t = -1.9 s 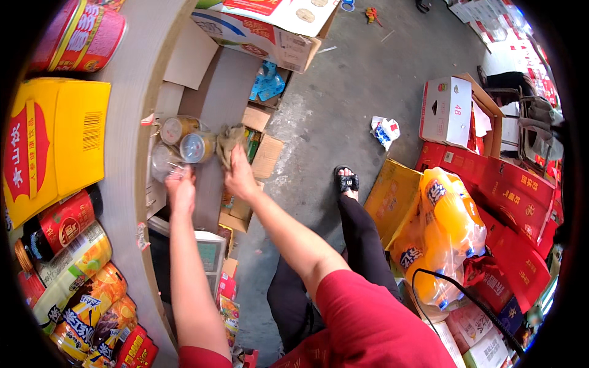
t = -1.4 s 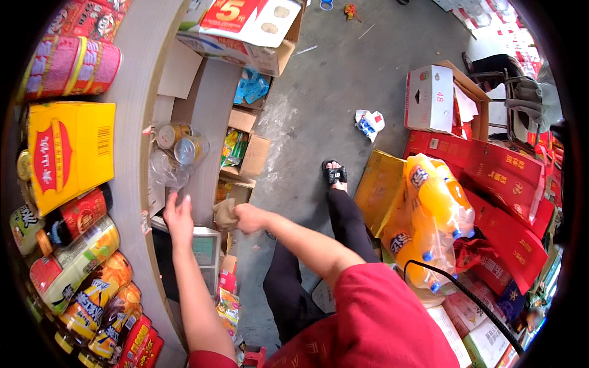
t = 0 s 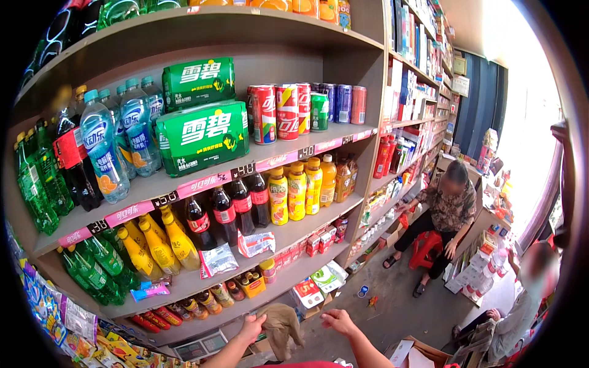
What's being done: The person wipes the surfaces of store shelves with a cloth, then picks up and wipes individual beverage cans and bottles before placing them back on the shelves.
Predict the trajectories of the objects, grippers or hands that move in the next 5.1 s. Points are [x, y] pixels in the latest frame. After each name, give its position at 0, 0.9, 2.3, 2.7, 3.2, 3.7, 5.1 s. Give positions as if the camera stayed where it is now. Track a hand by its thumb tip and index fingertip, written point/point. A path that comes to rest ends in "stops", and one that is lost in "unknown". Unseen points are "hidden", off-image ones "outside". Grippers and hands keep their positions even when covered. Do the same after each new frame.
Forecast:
olive-brown cleaning cloth: [282, 328] [360, 219] [359, 125] stops
green Sprite can: [318, 112] [318, 112] [319, 119] [324, 117] [334, 110] [269, 128] [327, 104]
left hand: [268, 315]/[273, 315] [245, 315]/[245, 314] [321, 111]/[311, 105] [328, 111]/[311, 102] [326, 106]/[308, 92] [263, 111]/[239, 105] [367, 103]/[356, 92]
right hand: [322, 316]/[321, 315] [365, 218]/[365, 211] [360, 138]/[357, 124] [360, 137]/[357, 124] [361, 137]/[358, 123] [360, 135]/[356, 122] [364, 142]/[361, 126]

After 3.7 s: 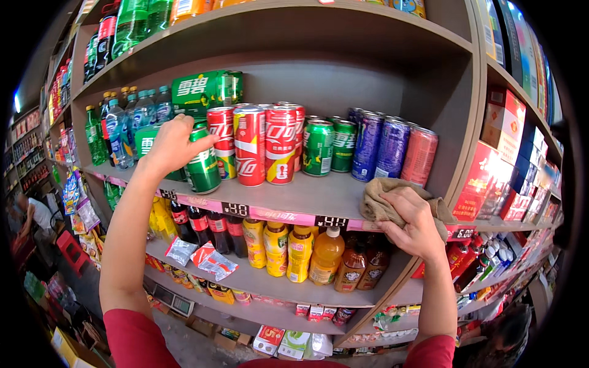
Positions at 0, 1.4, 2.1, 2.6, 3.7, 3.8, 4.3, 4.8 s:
olive-brown cleaning cloth: [388, 200] [391, 207] [393, 208] [392, 205] [393, 205] [388, 206] [404, 203] [350, 319]
tall pink can: [419, 157] [415, 167] [249, 163] [232, 156] stops
tall purple can: [392, 150] [392, 150] [392, 150] [392, 150] [332, 154] [305, 162] [311, 161] [285, 326]
left hand: [213, 139]/[190, 128] [436, 168]/[424, 140] [270, 139]/[244, 119] [312, 117]/[280, 98] [357, 128]/[332, 99] [328, 132]/[305, 106] [333, 153]/[318, 128] [295, 341]/[290, 312]
right hand: [384, 223]/[388, 197] [389, 236]/[390, 208] [390, 234]/[392, 206] [388, 232]/[389, 205] [390, 232]/[392, 206] [387, 231]/[389, 205] [408, 211]/[408, 194] [370, 315]/[363, 306]

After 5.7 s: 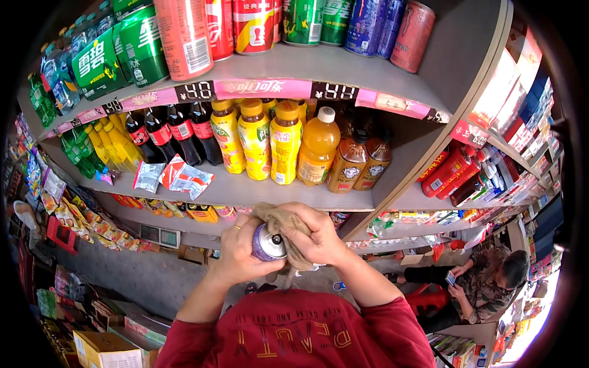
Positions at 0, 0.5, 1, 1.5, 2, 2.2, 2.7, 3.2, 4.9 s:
olive-brown cleaning cloth: [290, 235] [307, 242] [311, 240] [304, 237] [294, 237] [296, 236] [286, 232] [290, 242] [161, 268]
tall purple can: [270, 243] [209, 168] [215, 169] stops
red and white snack packet: [186, 178] [186, 178] [186, 178] [193, 185] [151, 172] [158, 172] [167, 179] [170, 263] hidden
silver snack packet: [149, 176] [149, 176] [149, 176] [149, 176] [145, 174] [157, 182] [172, 190] [181, 268] hidden
left hand: [284, 256]/[265, 220] [222, 162]/[211, 156] [186, 177]/[175, 173] [180, 184]/[178, 184] [138, 169]/[135, 170] [148, 167]/[142, 178] [170, 180]/[164, 171] [169, 268]/[167, 264] [95, 307]/[87, 302]
right hand: [288, 229]/[281, 211] [317, 233]/[315, 218] [323, 232]/[320, 216] [313, 226]/[312, 211] [303, 226]/[301, 213] [307, 224]/[303, 210] [295, 220]/[291, 207] [295, 229]/[288, 217] [156, 261]/[156, 252]

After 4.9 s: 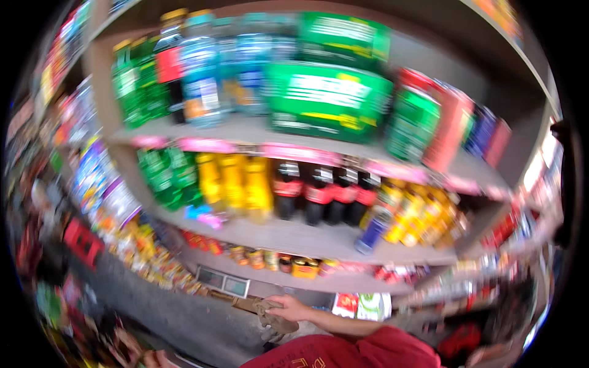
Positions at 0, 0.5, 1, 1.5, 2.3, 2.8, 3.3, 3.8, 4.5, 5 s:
olive-brown cleaning cloth: [274, 317] [432, 303] [513, 180] [493, 189] [484, 256] [468, 255] [456, 257] [472, 252] [455, 251] [429, 280]
tall purple can: [480, 132] [480, 132] [480, 132] [481, 130] [448, 267] [438, 270] [429, 268] [429, 276] [431, 257] [427, 233]
left hand: [164, 353]/[152, 346] [426, 225]/[432, 214] [492, 114]/[481, 103] [496, 128]/[480, 108] [465, 276]/[463, 248] [457, 274]/[458, 247] [446, 274]/[444, 247] [444, 284]/[445, 258] [453, 259]/[438, 232] [445, 244]/[426, 219]
right hand: [271, 310]/[268, 301] [434, 296]/[433, 283] [524, 153]/[524, 139] [492, 171]/[492, 166] [487, 248]/[480, 232] [471, 251]/[465, 233] [451, 251]/[452, 239] [470, 260]/[473, 241] [456, 266]/[460, 228] [426, 275]/[427, 245]

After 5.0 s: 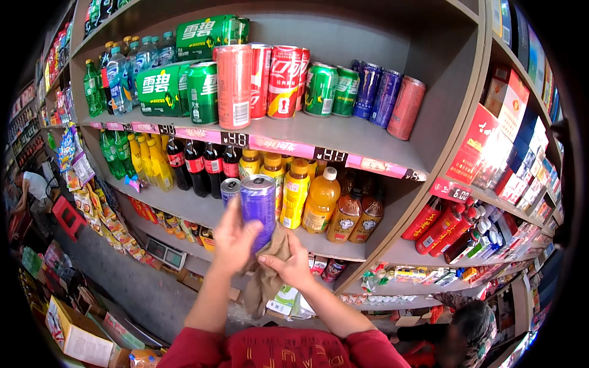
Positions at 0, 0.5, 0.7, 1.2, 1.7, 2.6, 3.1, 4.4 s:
olive-brown cleaning cloth: [269, 269] [283, 230] [284, 267] [298, 282] [314, 292] [362, 308] [357, 307] [322, 264]
tall purple can: [259, 212] [266, 246] [263, 247] [195, 213] [207, 195] stops
tall pink can: [406, 108] [406, 108] [406, 108] [406, 108] [406, 108] [397, 107] [398, 109] [298, 269]
left hand: [261, 223]/[238, 190] [263, 246]/[268, 224] [271, 253]/[263, 231] [202, 210]/[194, 204] [217, 196]/[202, 184] [413, 103]/[396, 87] [415, 102]/[401, 92] [307, 281]/[301, 247]
right hand: [260, 261]/[272, 229] [277, 221]/[280, 196] [280, 238]/[273, 233] [302, 275]/[300, 263] [318, 283]/[319, 274] [372, 304]/[372, 299] [365, 299]/[364, 294] [309, 260]/[309, 247]

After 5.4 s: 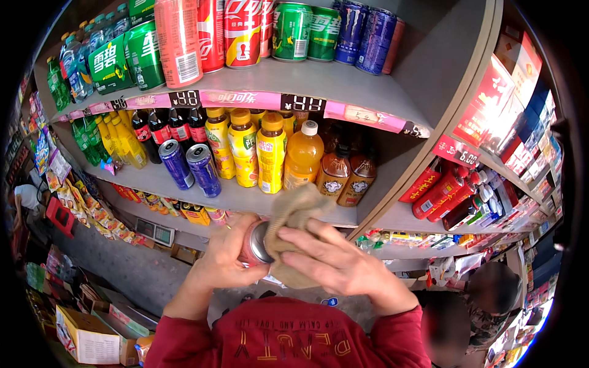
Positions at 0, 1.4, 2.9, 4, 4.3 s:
olive-brown cleaning cloth: [296, 230] [272, 221] [281, 236] [282, 261] [284, 260]
tall pink can: [257, 244] [258, 233] [253, 237] [155, 163] [158, 164]
left hand: [269, 262]/[260, 219] [275, 251]/[264, 213] [261, 241]/[255, 215] [161, 155]/[153, 152] [153, 168]/[147, 161]
right hand: [310, 268]/[294, 250] [278, 212]/[270, 197] [271, 200]/[264, 192] [288, 248]/[285, 239] [286, 249]/[283, 242]

